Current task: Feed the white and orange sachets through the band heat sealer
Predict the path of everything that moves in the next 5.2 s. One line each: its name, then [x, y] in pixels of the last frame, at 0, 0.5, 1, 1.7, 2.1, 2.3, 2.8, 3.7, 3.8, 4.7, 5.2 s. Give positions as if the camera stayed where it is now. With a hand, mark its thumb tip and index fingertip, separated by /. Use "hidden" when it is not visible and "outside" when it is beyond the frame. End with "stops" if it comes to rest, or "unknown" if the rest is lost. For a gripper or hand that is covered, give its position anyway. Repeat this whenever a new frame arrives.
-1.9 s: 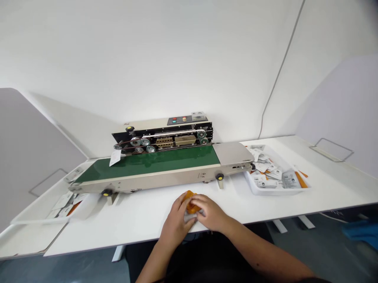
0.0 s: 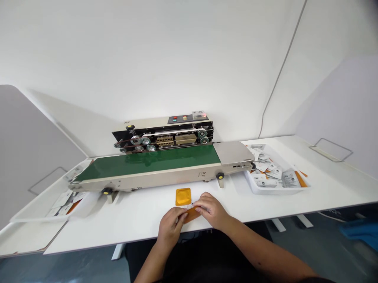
orange sachet: [191, 215] [191, 216] [206, 170] [214, 136] [206, 140] [202, 142] [182, 145] [150, 152] stops
orange sachet: [184, 197] [184, 197] [184, 197] [184, 197] [184, 197] [184, 197] [184, 197] [181, 199] [182, 200] [184, 210] [184, 214]
left hand: [184, 213]/[187, 212] [183, 212]/[182, 216] [180, 213]/[182, 215] [182, 215]/[184, 219] [182, 215]/[184, 220] [183, 215]/[184, 220] [184, 216]/[185, 221] [185, 214]/[186, 220] [185, 214]/[186, 220] [180, 209]/[179, 201] [179, 209]/[177, 200]
right hand: [196, 208]/[192, 208] [197, 210]/[195, 208] [214, 168]/[211, 166] [219, 140]/[217, 135] [210, 144]/[210, 140] [205, 144]/[209, 139] [187, 147]/[191, 144] [186, 200]/[184, 203] [187, 196]/[184, 198] [183, 203]/[185, 206] [186, 207]/[184, 210]

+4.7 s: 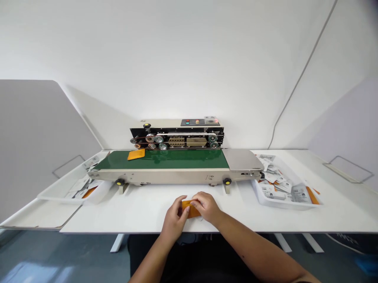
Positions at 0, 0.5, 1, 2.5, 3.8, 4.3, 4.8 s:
orange sachet: [191, 208] [190, 212] [193, 215] [140, 145] stops
white printed sachet: hidden hidden hidden [196, 229] [231, 145] [214, 144] [202, 141]
left hand: [187, 207]/[186, 200] [187, 206]/[184, 198] [188, 208]/[184, 205] [186, 209]/[187, 211] [193, 214]/[194, 209] [192, 213]/[194, 212] [194, 212]/[195, 213]
right hand: [191, 201]/[191, 205] [193, 205]/[190, 208] [198, 207]/[196, 209] [204, 237]/[190, 222] [232, 152]/[229, 147] [218, 145]/[220, 143] [270, 166]/[271, 162]

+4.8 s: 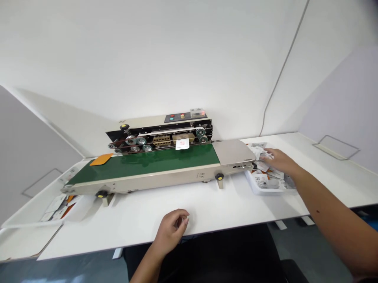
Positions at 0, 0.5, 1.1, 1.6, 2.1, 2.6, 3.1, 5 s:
right hand: [262, 155]/[263, 150] [253, 157]/[253, 148] [243, 153]/[253, 143] [243, 154]/[248, 145] [234, 145]/[235, 148] [236, 146]/[238, 146] [236, 144]/[239, 150] unknown

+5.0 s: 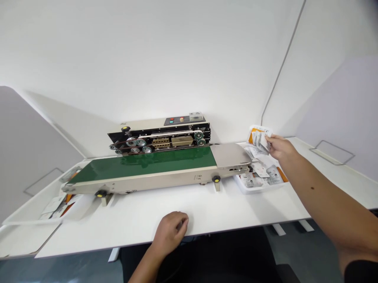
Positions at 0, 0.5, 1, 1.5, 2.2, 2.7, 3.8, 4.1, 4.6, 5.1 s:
bunch of white and orange sachets: hidden [260, 140] [261, 132] [186, 205] [185, 199] stops
white printed sachet: hidden hidden hidden hidden [188, 207] [186, 206] [181, 211] [184, 216] [185, 212] [197, 186]
left hand: [185, 220]/[188, 222] [184, 221]/[187, 222] [185, 220]/[188, 221] [182, 215]/[174, 198] [180, 213]/[184, 208] [179, 212]/[182, 211] [178, 218]/[180, 217] [180, 220]/[183, 218] [176, 220]/[179, 221] [173, 216]/[177, 218]

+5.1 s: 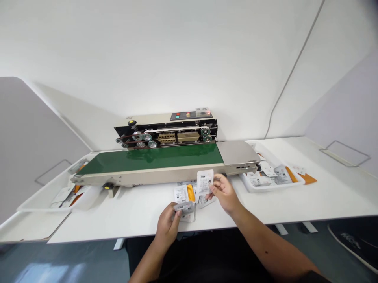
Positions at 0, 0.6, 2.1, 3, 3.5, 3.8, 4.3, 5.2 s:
white printed sachet: [205, 182] [217, 136] [109, 150] [109, 150] [109, 150] [109, 150] [109, 150] hidden
white printed sachet: [184, 208] [183, 209] [191, 204] [181, 211] [209, 154] [219, 139] [208, 140] [213, 137]
left hand: [179, 210]/[183, 212] [178, 212]/[183, 212] [187, 212]/[188, 212] [179, 210]/[179, 216] [177, 213]/[179, 212] [177, 214]/[179, 213] [179, 212]/[181, 215] [181, 212]/[182, 215]
right hand: [210, 185]/[209, 180] [226, 141]/[226, 138] [196, 202]/[200, 208] [189, 214]/[196, 219] [216, 162]/[214, 161] [222, 143]/[223, 141] [212, 144]/[214, 142] [216, 142]/[216, 137]

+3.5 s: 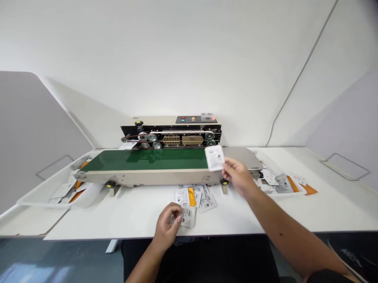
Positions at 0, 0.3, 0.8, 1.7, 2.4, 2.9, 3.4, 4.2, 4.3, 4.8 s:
white printed sachet: [214, 158] [224, 144] [214, 145] [218, 141] [204, 144] [144, 144] stops
white printed sachet: [188, 217] [188, 217] [188, 217] [188, 217] [188, 217] [191, 211] [189, 209] [197, 223] [197, 225] [195, 222]
left hand: [180, 215]/[182, 214] [180, 215]/[182, 215] [182, 214]/[184, 217] [183, 214]/[185, 217] [184, 212]/[185, 215] [190, 210]/[193, 201] [189, 209]/[190, 202] [190, 225]/[193, 208] [192, 225]/[195, 208] [190, 222]/[190, 213]
right hand: [221, 166]/[218, 165] [227, 148]/[228, 146] [217, 148]/[218, 147] [220, 146]/[221, 142] [212, 149]/[212, 142] [194, 216]/[190, 199] [195, 212]/[192, 199] [196, 213]/[194, 217] [195, 214]/[194, 218] [197, 219]/[199, 222]

